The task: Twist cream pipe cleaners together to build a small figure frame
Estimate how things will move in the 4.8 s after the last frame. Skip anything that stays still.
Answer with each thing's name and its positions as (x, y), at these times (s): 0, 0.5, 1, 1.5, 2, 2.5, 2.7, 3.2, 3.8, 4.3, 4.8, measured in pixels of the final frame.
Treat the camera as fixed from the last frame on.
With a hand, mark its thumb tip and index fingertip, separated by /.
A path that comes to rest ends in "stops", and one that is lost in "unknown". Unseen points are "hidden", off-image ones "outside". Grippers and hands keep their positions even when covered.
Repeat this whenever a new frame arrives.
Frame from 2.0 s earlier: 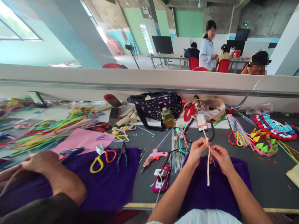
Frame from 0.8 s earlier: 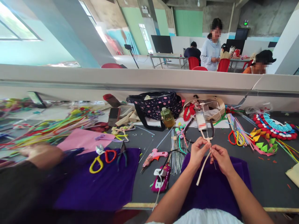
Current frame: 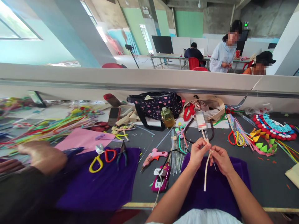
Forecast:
cream pipe cleaner figure frame: (209, 146) (209, 146) (209, 145) (209, 146) (210, 148) (211, 149) (212, 149) (212, 141) (210, 138) stops
left hand: (211, 145)/(207, 150) (210, 144)/(207, 148) (211, 144)/(208, 149) (210, 145)/(210, 146) (211, 149)/(211, 150) (213, 151)/(212, 152) (214, 151)/(212, 151) (213, 142)/(213, 142) (211, 138)/(209, 140) stops
right hand: (210, 151)/(210, 154) (211, 151)/(209, 152) (211, 151)/(211, 152) (211, 152)/(210, 152) (212, 154)/(211, 157) (214, 156)/(213, 160) (214, 156)/(212, 157) (213, 146)/(212, 149) stops

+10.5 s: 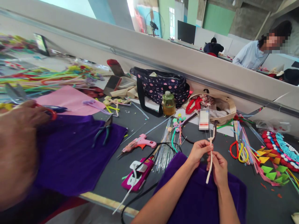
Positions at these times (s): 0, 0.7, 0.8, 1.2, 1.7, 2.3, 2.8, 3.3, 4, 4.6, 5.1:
right hand: (212, 155)/(209, 154) (213, 155)/(210, 157) (213, 155)/(210, 157) (213, 155)/(211, 157) (213, 155)/(211, 155) (213, 155)/(211, 157) stops

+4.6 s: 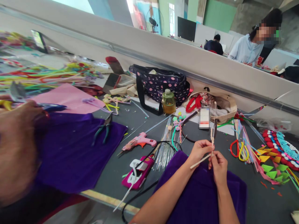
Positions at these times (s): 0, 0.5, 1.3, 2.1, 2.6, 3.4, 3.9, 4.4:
cream pipe cleaner figure frame: (213, 143) (212, 143) (213, 144) (214, 143) (214, 144) (208, 140) (209, 143) (203, 137)
left hand: (215, 148)/(212, 148) (215, 148)/(213, 147) (215, 149)/(215, 148) (215, 148)/(216, 147) (216, 148)/(213, 148) (211, 143)/(209, 142) (209, 145)/(211, 146) (207, 141)/(206, 141)
right hand: (211, 154)/(210, 157) (212, 153)/(211, 158) (212, 154)/(211, 157) (213, 154)/(212, 157) (212, 155)/(210, 158) (213, 152)/(210, 150) (222, 151)/(224, 147) (234, 152)/(230, 150)

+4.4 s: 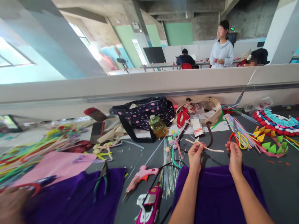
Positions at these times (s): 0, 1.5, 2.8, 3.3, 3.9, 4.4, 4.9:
cream pipe cleaner figure frame: (199, 143) (207, 146) stops
left hand: (203, 145)/(203, 145) (210, 148)/(209, 149) (209, 149)/(207, 150) (210, 148)/(211, 147) (211, 149)/(208, 150) stops
right hand: (231, 144)/(228, 143) (211, 154)/(211, 157) (211, 156)/(210, 157) (211, 155)/(212, 159) (210, 156)/(210, 159) (210, 156)/(209, 156) (210, 156)/(210, 159)

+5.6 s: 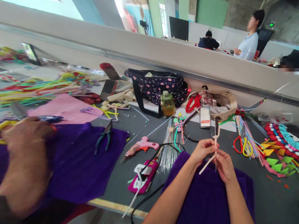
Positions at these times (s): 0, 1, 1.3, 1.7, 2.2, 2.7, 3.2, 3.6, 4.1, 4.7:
left hand: (218, 148)/(218, 147) (219, 146)/(214, 147) (220, 147)/(214, 148) (219, 146)/(220, 145) (219, 145)/(214, 146) (218, 146)/(219, 146) (219, 146)/(214, 145) stops

